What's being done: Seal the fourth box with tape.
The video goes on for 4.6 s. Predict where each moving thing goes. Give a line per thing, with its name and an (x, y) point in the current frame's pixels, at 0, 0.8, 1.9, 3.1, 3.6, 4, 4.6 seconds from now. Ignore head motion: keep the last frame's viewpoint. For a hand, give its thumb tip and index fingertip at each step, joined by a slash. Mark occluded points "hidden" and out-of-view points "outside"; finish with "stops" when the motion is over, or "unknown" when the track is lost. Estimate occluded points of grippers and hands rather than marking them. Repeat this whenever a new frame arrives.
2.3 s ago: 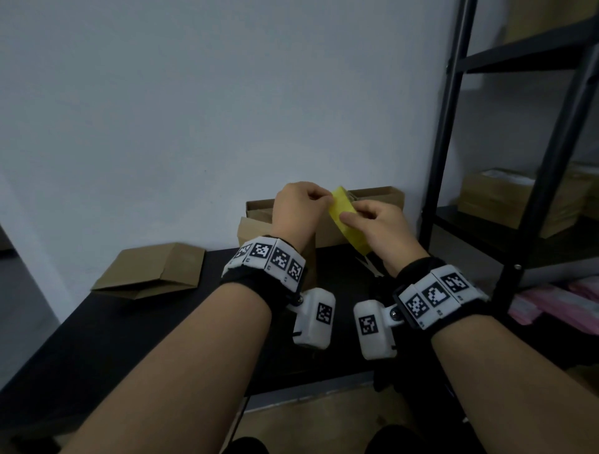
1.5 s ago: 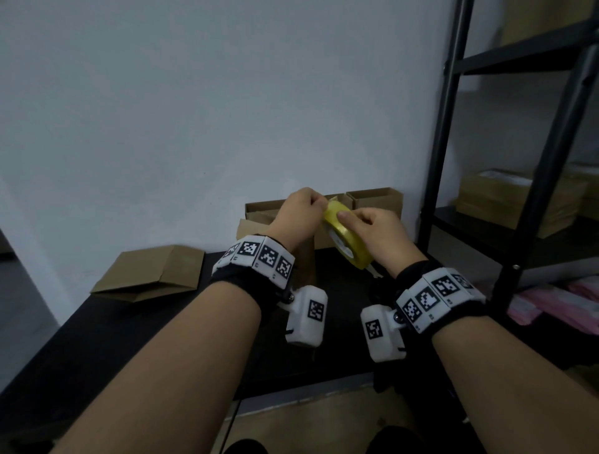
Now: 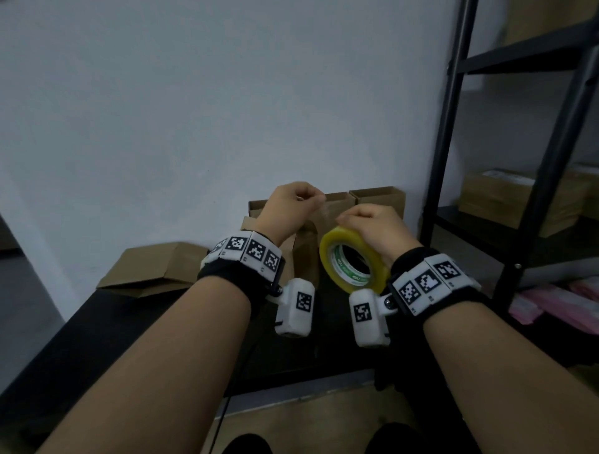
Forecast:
yellow tape roll: (353, 261) (343, 262) (291, 212) (278, 207) stops
small brown cardboard box: (288, 253) (284, 264) (266, 261) stops
left hand: (322, 193)/(327, 191) (284, 228)/(286, 230) (258, 221)/(261, 218) (247, 214)/(244, 221) (249, 228)/(245, 228) (252, 235)/(250, 237) (246, 241)/(262, 225)
right hand: (339, 215)/(335, 217) (326, 222)/(322, 225) (274, 185)/(286, 183) (266, 162)/(277, 190) (260, 168)/(270, 184) stops

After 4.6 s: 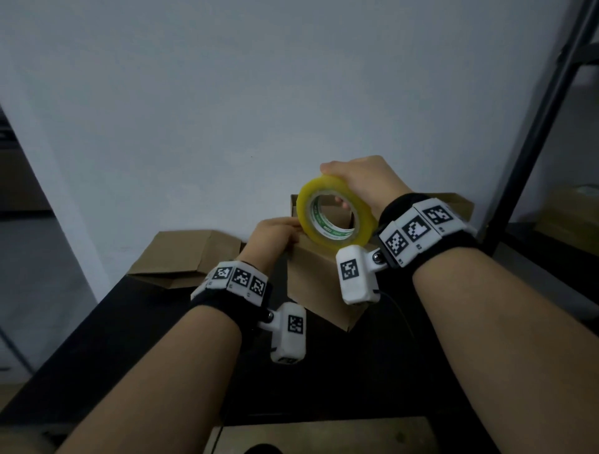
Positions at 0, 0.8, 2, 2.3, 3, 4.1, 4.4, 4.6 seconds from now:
yellow tape roll: (335, 213) (349, 220) (405, 299) (397, 310) (393, 308) (382, 280) (380, 283) (388, 283)
small brown cardboard box: (322, 281) (324, 282) (334, 278) (335, 277) (335, 281) (314, 275) stops
left hand: (292, 244)/(312, 228) (297, 235)/(317, 231) (299, 236)/(310, 228) (315, 233)/(319, 221) (353, 245)/(338, 226) (336, 238)/(331, 239) (348, 244)/(326, 237) (344, 246)/(322, 235)
right hand: (321, 163)/(328, 186) (336, 165)/(347, 192) (391, 257)/(404, 275) (378, 268)/(393, 287) (370, 267)/(387, 288) (381, 237)/(383, 259) (372, 241)/(381, 261) (364, 248)/(384, 261)

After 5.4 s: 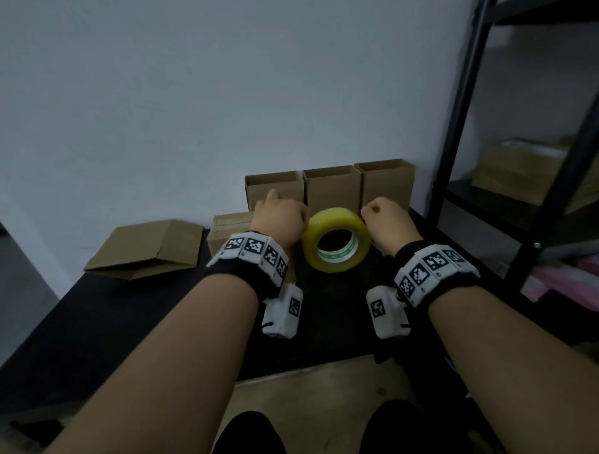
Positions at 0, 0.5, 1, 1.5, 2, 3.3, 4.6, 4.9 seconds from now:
yellow tape roll: (336, 240) (334, 240) (333, 240) (325, 244) (326, 240) (328, 241) (328, 241) (323, 239)
small brown cardboard box: (245, 242) (242, 244) (244, 243) (265, 254) stops
black-handled scissors: hidden (387, 256) (385, 244) (335, 226) (321, 254) (318, 243) (322, 238) (308, 236)
left hand: (295, 219)/(304, 230) (295, 223)/(303, 230) (295, 222)/(301, 227) (279, 213)/(287, 211) (280, 215)/(286, 215) (282, 214)/(286, 216) (288, 220)/(286, 217) (287, 217)/(286, 213)
right hand: (365, 205)/(364, 214) (387, 262)/(411, 268) (383, 252)/(400, 262) (316, 215)/(327, 246) (313, 229)/(317, 291) (307, 224)/(318, 252) (308, 221)/(321, 247) (296, 216)/(301, 245)

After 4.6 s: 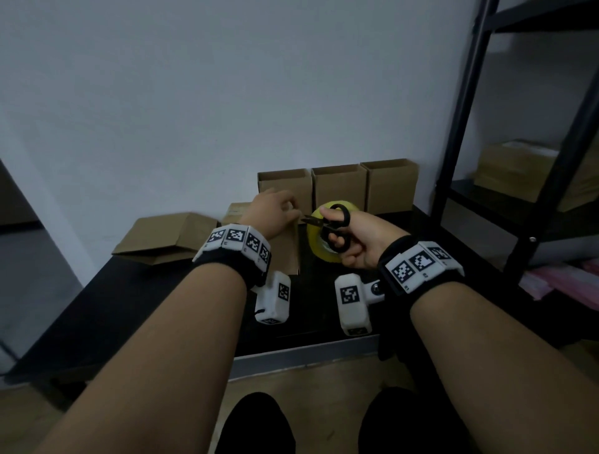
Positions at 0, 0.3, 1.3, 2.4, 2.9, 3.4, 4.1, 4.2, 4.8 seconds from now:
yellow tape roll: (334, 231) (330, 229) (346, 235) (352, 234) (353, 234) (352, 234) (376, 209) (381, 220) (391, 238)
small brown cardboard box: (273, 242) (273, 241) (265, 230) (269, 230) (269, 229) (269, 229) (269, 229) (270, 228) (286, 234)
black-handled scissors: (328, 226) (309, 220) (363, 205) (398, 206) (391, 239) (385, 238) (375, 235) stops
left hand: (298, 211)/(296, 209) (297, 209)/(296, 205) (333, 224)/(324, 213) (333, 221)/(315, 218) (333, 222)/(317, 218) (335, 222)/(317, 219) (317, 225)/(325, 178) (316, 227)/(320, 176) (294, 196)/(295, 178)
right hand: (317, 210)/(328, 234) (305, 205)/(310, 232) (348, 192)/(349, 218) (377, 213)/(394, 238) (391, 246)/(405, 252) (380, 215)/(390, 231) (381, 220)/(382, 215) (388, 229)/(387, 228) (361, 210)/(366, 219)

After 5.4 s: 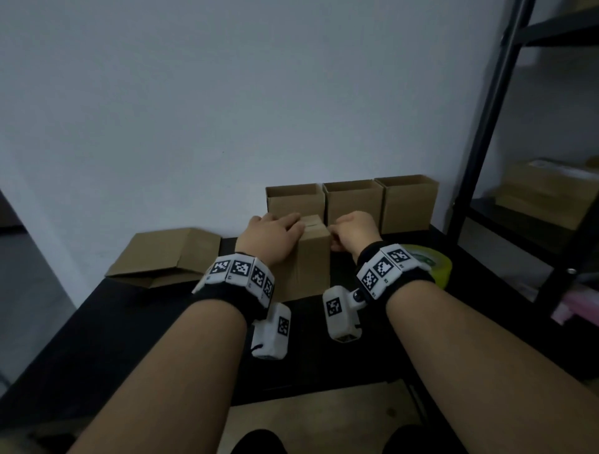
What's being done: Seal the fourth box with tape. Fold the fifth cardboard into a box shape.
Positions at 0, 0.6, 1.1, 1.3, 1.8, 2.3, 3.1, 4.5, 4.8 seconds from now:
small brown cardboard box: (301, 259) (298, 259) (292, 259) (293, 260) (286, 264) (282, 266) (220, 226) (221, 216) (221, 216)
left hand: (294, 230)/(298, 214) (289, 223)/(294, 215) (266, 229)/(268, 233) (254, 228)/(262, 231) (252, 237)/(253, 233) (260, 255)/(259, 263) (211, 234)/(200, 230) (133, 267)/(132, 258) (111, 275)/(95, 264)
right hand: (332, 231)/(327, 230) (335, 233)/(328, 239) (314, 218)/(319, 237) (316, 218)/(318, 237) (319, 239)/(319, 239) (314, 252)/(315, 260) (259, 233)/(262, 221) (180, 261)/(193, 259) (184, 261)/(199, 262)

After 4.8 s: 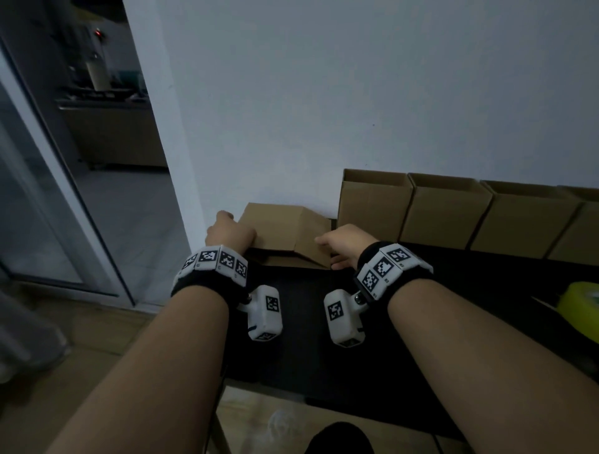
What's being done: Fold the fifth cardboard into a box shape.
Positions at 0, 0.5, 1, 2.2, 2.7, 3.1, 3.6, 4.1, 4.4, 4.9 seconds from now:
foldable brown cardboard box blank: (284, 234) (313, 220) (437, 242) (484, 271) (483, 271) (482, 272) (479, 273) (478, 274) (470, 275) (472, 278)
left hand: (245, 236)/(230, 220) (274, 240)/(266, 230) (409, 234)/(393, 221) (435, 219)/(451, 207) (432, 217)/(442, 202) (434, 214)/(439, 194) (455, 214)/(419, 207) (449, 214)/(441, 235) (445, 234)/(415, 262) (444, 228)/(419, 254)
right hand: (316, 239)/(325, 242) (352, 241)/(361, 231) (492, 219)/(473, 225) (516, 223)/(519, 214) (524, 215)/(496, 229) (534, 215)/(497, 241) (531, 216)/(511, 245) (529, 220)/(523, 248) (528, 212)/(502, 242) (507, 221)/(493, 240)

